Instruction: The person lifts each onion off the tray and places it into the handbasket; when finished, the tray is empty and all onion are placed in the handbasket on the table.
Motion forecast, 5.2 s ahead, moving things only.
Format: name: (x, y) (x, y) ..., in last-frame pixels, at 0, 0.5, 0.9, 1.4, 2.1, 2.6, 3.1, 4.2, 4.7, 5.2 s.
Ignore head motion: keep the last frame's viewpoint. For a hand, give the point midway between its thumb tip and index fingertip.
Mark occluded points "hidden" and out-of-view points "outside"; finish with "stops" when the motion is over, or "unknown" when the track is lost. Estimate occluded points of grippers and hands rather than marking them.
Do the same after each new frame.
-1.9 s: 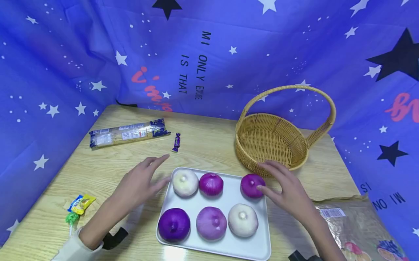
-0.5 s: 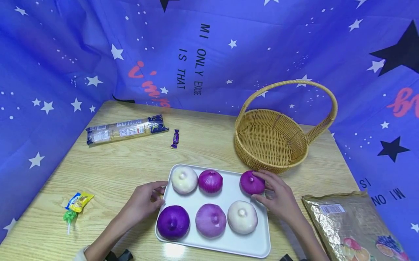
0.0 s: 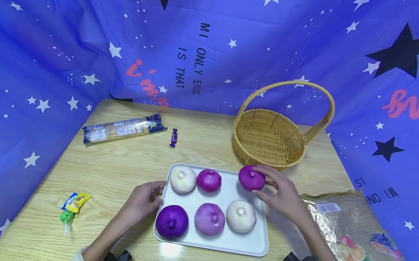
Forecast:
magenta onion: (251, 178) (264, 147) (269, 131) (268, 123) (266, 125) (264, 126) stops
right hand: (259, 179) (273, 148) (278, 130) (275, 122) (272, 123) (270, 124) (271, 123) (276, 125) (267, 147) (256, 177)

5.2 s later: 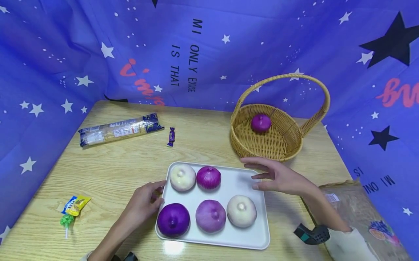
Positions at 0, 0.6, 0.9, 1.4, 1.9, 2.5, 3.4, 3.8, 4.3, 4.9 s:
white onion: (242, 212) (242, 212) (241, 211) (241, 211) (244, 203) (252, 176) (273, 135) stops
right hand: (254, 172) (251, 196) (249, 205) (247, 207) (251, 198) (260, 173) (279, 132) stops

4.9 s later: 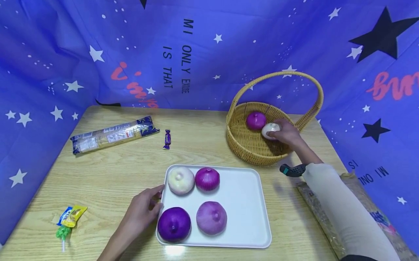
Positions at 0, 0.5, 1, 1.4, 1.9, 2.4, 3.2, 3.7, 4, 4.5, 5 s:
light purple onion: (211, 217) (211, 217) (211, 217) (211, 217) (211, 217) (211, 217) (211, 217) (211, 219) (213, 217) (222, 197) (241, 169)
right hand: (277, 127) (278, 125) (274, 122) (266, 130) (257, 152) (245, 176) (224, 207) (220, 214) (221, 211) (233, 192) (252, 165)

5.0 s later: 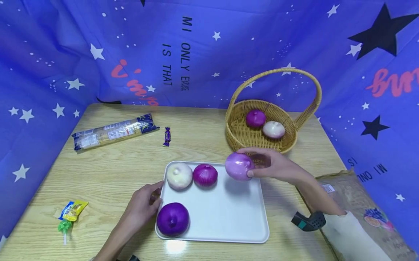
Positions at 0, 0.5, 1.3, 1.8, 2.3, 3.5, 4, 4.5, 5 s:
light purple onion: (239, 166) (260, 137) (267, 144) (268, 145) (267, 145) hidden (267, 145) stops
right hand: (250, 162) (269, 133) (273, 140) (272, 141) (273, 140) (247, 142) (226, 160) (217, 168) (214, 171)

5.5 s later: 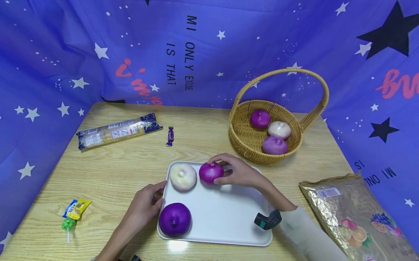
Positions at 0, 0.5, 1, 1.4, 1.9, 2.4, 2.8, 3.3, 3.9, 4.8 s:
magenta onion: (211, 173) (227, 151) (247, 133) (250, 134) (250, 140) stops
right hand: (219, 171) (237, 150) (256, 132) (258, 133) (257, 139) (257, 141) (258, 138) (243, 136) (212, 156) (190, 176)

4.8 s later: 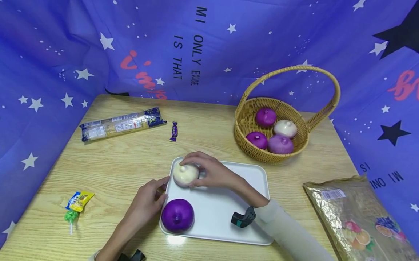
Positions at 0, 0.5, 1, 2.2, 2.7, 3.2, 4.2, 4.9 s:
white onion: (186, 173) (193, 168) (214, 146) (251, 122) (249, 124) stops
right hand: (194, 174) (203, 167) (224, 146) (257, 122) (254, 123) (254, 124) (246, 137) (211, 196)

